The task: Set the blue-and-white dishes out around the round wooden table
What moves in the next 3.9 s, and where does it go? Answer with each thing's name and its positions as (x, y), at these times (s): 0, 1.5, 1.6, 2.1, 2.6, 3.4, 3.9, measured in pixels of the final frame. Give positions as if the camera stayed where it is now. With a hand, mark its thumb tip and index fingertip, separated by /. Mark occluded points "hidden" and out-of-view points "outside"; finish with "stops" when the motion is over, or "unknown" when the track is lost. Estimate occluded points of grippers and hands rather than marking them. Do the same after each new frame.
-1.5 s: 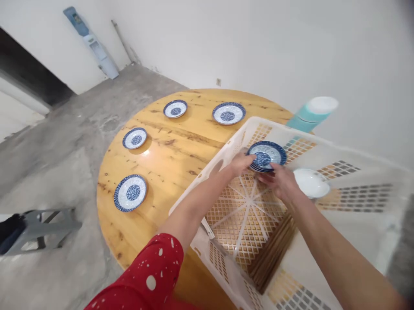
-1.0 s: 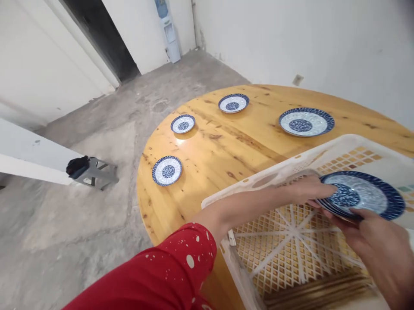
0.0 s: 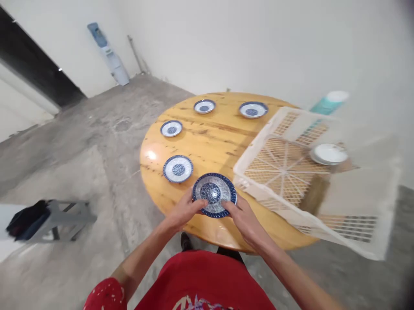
small blue-and-white dish: (214, 195) (185, 210) (181, 208) (143, 193) (143, 185) (173, 153) (195, 139)
left hand: (211, 202)/(211, 191) (178, 216)/(184, 203) (173, 213)/(179, 202) (134, 196)/(144, 189) (135, 185)/(145, 181) (166, 153)/(172, 153) (192, 138)/(194, 140)
right hand: (223, 201)/(216, 194) (193, 213)/(193, 208) (188, 210)/(188, 206) (147, 196)/(151, 194) (146, 188)/(151, 185) (173, 158)/(177, 158) (193, 143)/(196, 143)

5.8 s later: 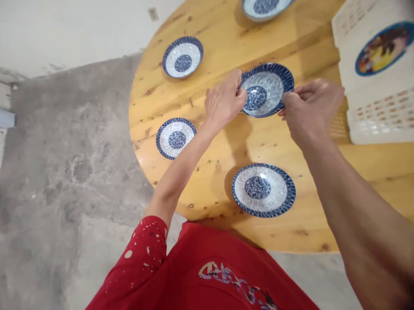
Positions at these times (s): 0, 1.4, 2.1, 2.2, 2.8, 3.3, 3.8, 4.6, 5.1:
small blue-and-white dish: (264, 90) (262, 190) stops
left hand: (239, 89)/(241, 92) (241, 177)/(234, 172) (184, 230)/(188, 231) (184, 225)/(189, 226) (132, 213)/(138, 213) (132, 203)/(137, 204) (136, 166)/(141, 169) (205, 84)/(204, 89) (232, 81)/(233, 87)
right hand: (285, 99)/(283, 103) (306, 209)/(304, 210) (252, 235)/(247, 223) (257, 238)/(251, 225) (164, 239)/(171, 229) (164, 232)/(174, 224) (201, 167)/(206, 165) (252, 110)/(250, 111) unknown

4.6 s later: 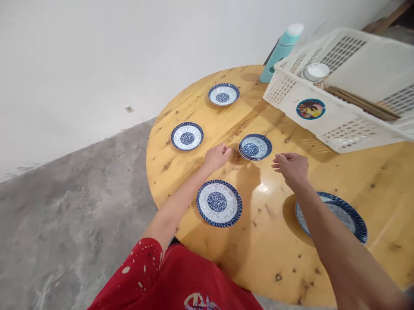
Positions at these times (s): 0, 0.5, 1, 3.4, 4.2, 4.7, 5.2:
small blue-and-white dish: (256, 146) (256, 148) (253, 169) (220, 204) stops
small blue-and-white dish: hidden hidden (257, 149) (257, 149) (257, 149) (260, 144) (200, 133)
left hand: (229, 151)/(228, 154) (243, 142)/(243, 145) (232, 163)/(232, 167) (212, 194)/(217, 194) (245, 147)/(246, 149) unknown

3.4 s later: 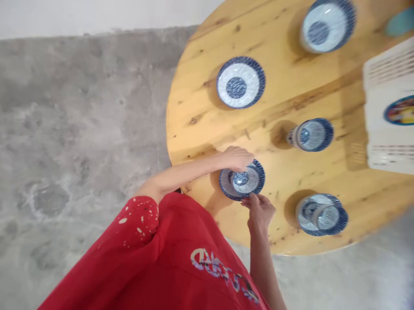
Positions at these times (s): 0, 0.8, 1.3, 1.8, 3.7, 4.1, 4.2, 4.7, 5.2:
small blue-and-white dish: (314, 135) (318, 133) (331, 129) (263, 81) (237, 80) stops
small blue-and-white dish: hidden hidden (319, 131) (319, 131) (323, 127) (315, 136) (319, 144) (231, 180) (206, 219)
left hand: (241, 167)/(244, 168) (311, 125)/(304, 128) unknown
right hand: (250, 192)/(252, 195) (317, 150)/(315, 154) (331, 146)/(332, 150) (271, 98)/(269, 103) unknown

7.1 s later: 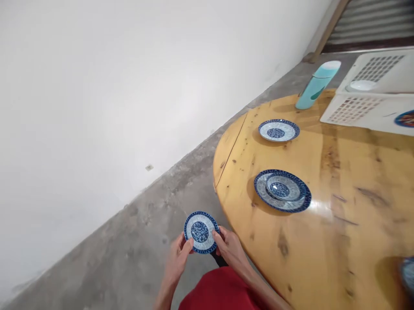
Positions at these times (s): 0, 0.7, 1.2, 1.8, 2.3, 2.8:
small blue-and-white dish: (202, 232) (242, 158) (277, 125) (283, 126) stops
left hand: (194, 237)/(197, 244) (235, 153)/(232, 161) (269, 121)/(261, 127) (277, 121)/(279, 125) (277, 122)/(281, 126) (278, 123)/(284, 125)
right hand: (212, 231)/(215, 241) (250, 162)/(247, 173) (278, 133)/(274, 136) (283, 135)/(282, 133) stops

